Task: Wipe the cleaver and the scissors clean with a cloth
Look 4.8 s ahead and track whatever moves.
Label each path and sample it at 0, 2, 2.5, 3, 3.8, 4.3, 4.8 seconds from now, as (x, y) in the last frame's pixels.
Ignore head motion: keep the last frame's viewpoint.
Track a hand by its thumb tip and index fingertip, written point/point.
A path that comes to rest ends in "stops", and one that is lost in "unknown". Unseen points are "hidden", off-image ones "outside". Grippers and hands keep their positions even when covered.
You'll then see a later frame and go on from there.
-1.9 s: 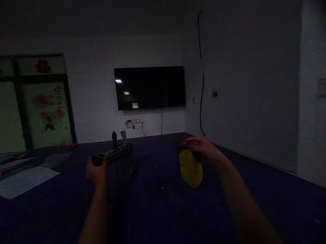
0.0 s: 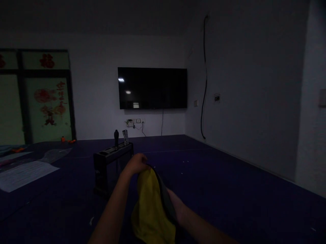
steel cleaver: (125, 140) (152, 190) (155, 193) (151, 194) (152, 196) (153, 189) (151, 190)
yellow and gray cloth: (153, 205) (151, 241) (136, 217) (152, 232) (175, 184) (165, 201) (164, 202)
left hand: (149, 169)/(148, 164) (163, 224)/(172, 217) (159, 228)/(162, 220) (163, 214)/(161, 229) (163, 216)/(160, 231) (164, 229)/(165, 218) (163, 227)/(166, 228)
right hand: (156, 187)/(146, 198) (166, 183)/(150, 198) (157, 190)/(152, 201) (155, 195)/(152, 202) (174, 190)/(172, 181) (167, 224)/(151, 209) (167, 225)/(151, 208)

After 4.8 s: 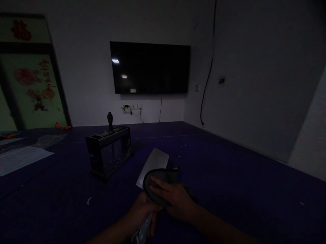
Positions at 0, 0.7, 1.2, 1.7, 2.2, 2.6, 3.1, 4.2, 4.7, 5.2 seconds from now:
yellow and gray cloth: (162, 183) (162, 186) (162, 185) (164, 184) (167, 178) (163, 183) (163, 183) (164, 182) (164, 182) (168, 177)
left hand: (161, 206)/(164, 206) (162, 205)/(160, 211) (160, 202)/(160, 203) (159, 204)/(161, 203) (159, 203)/(160, 200) (157, 202)/(159, 201) (158, 201)/(159, 197) (159, 201)/(161, 199) stops
right hand: (165, 203)/(149, 189) (164, 205)/(147, 194) (166, 205)/(147, 191) (166, 203)/(148, 191) (169, 196)/(152, 179) (168, 204)/(148, 189) (167, 203)/(148, 190) (165, 203)/(148, 189) (165, 201)/(149, 189) (169, 193)/(153, 178)

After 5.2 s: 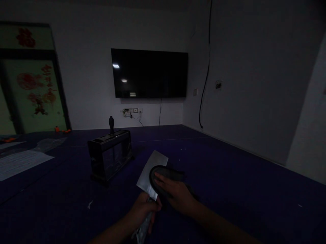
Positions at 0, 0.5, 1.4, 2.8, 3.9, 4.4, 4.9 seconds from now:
yellow and gray cloth: (168, 180) (170, 178) (169, 180) (170, 177) stops
right hand: (169, 196)/(153, 181) (172, 194)/(156, 175) (169, 197)/(153, 182) (172, 192)/(156, 175) (172, 186)/(161, 169) (171, 192)/(158, 174) (171, 191)/(157, 174)

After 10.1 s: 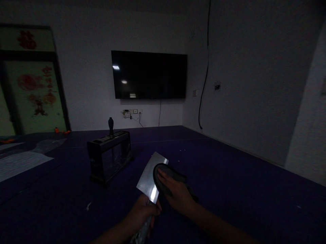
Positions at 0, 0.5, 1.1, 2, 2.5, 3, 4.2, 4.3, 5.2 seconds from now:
yellow and gray cloth: (170, 179) (167, 183) (171, 177) (172, 177) (175, 174) stops
left hand: (159, 210)/(160, 207) (159, 209)/(160, 205) (159, 216)/(161, 211) (158, 213)/(160, 209) (160, 221)/(163, 215) (159, 216)/(161, 212) stops
right hand: (169, 194)/(156, 175) (167, 200)/(151, 184) (170, 190)/(158, 171) (172, 188)/(159, 170) (174, 183)/(168, 163) (173, 186)/(163, 168) (174, 183)/(167, 164) (174, 183)/(168, 163) (173, 185)/(165, 165)

